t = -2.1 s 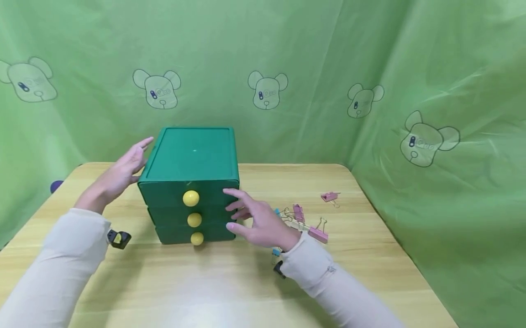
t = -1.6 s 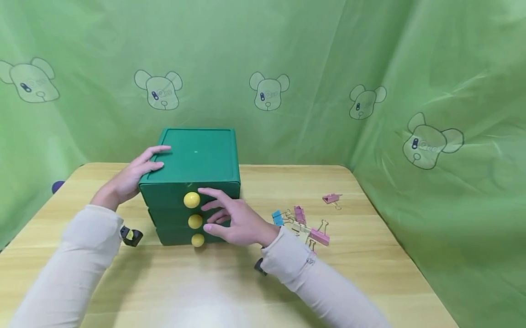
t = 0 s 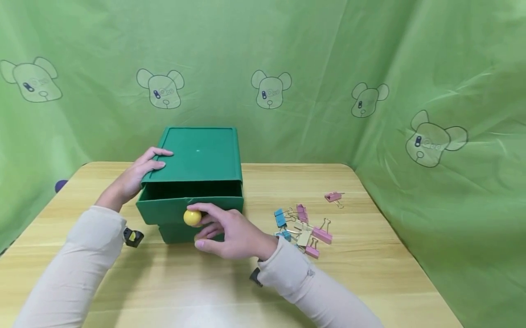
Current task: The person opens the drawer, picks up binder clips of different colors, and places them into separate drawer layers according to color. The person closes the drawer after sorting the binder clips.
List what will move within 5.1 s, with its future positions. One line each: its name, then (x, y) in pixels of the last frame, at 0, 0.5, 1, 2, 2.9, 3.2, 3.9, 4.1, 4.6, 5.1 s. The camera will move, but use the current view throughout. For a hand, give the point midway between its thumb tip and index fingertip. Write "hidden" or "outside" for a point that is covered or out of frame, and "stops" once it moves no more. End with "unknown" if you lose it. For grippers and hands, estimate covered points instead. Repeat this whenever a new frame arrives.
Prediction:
green top drawer with yellow knob: (192, 209) (190, 219) (187, 230) (186, 235) (187, 227) stops
right hand: (205, 225) (205, 237) (203, 248) (203, 256) (210, 248) (219, 248) (255, 238) (266, 227) (293, 202) (308, 199)

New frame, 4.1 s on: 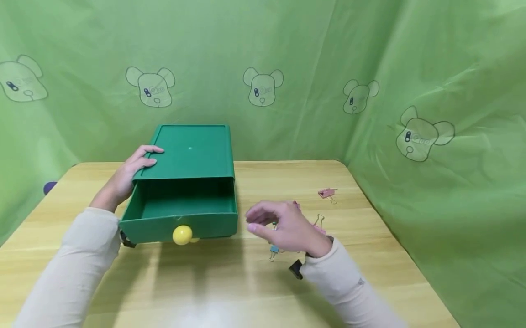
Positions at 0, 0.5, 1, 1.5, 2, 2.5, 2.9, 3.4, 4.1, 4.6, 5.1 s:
medium pink binder clip: (297, 210) (297, 210) (297, 210) (297, 210) (296, 210) (298, 209) (298, 208) (297, 203) (288, 195) (280, 190) (275, 186)
right hand: (260, 223) (287, 199) (302, 195) (308, 197) (304, 202) (309, 203) (309, 201) (308, 196) (299, 190) (292, 183) (288, 178)

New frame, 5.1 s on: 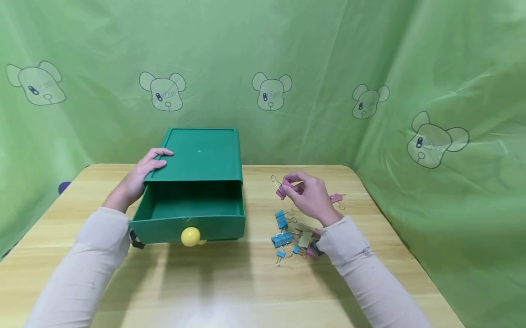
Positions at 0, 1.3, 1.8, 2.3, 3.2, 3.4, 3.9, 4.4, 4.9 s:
medium pink binder clip: (283, 190) (271, 184) (265, 183) (261, 182) (248, 184) (246, 185) (239, 187) (236, 192) (232, 197)
right hand: (296, 183) (286, 177) (280, 177) (275, 176) (263, 179) (260, 180) (254, 182) (250, 187) (246, 194)

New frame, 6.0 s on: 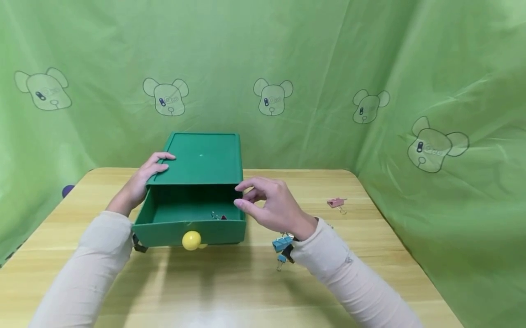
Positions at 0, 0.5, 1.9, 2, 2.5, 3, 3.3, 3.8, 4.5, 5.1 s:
large pink binder clip: hidden hidden (324, 241) (324, 241) (324, 241) (324, 241) (323, 241) (323, 239) (324, 232) (322, 224)
right hand: (250, 197) (260, 191) (317, 192) (319, 195) (329, 209) (334, 232) (333, 243) (335, 241) (330, 227) (331, 217)

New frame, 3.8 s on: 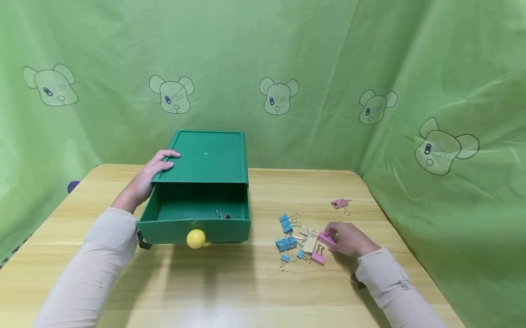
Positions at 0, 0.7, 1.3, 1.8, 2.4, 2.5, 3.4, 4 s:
large pink binder clip: (327, 241) (329, 233) (327, 224) (324, 217) (318, 211) (318, 210) (299, 196) (290, 189)
right hand: (339, 242) (334, 228) (335, 218) (333, 213) (327, 208) (327, 207) (309, 193) (301, 186)

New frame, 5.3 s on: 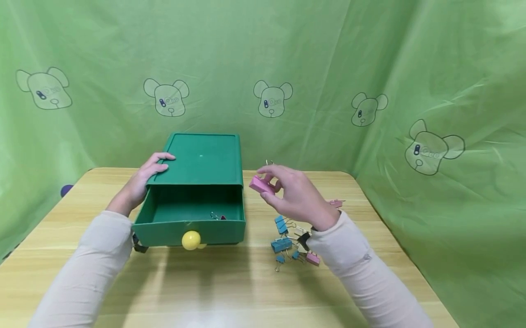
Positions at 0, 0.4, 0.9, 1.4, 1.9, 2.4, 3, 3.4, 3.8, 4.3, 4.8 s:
large pink binder clip: (261, 186) (253, 187) (242, 189) (229, 193) (224, 198) (223, 205) (197, 215) stops
right hand: (272, 184) (264, 185) (253, 187) (241, 191) (236, 197) (235, 203) (236, 206) (238, 203) (264, 193) (294, 186) (316, 184)

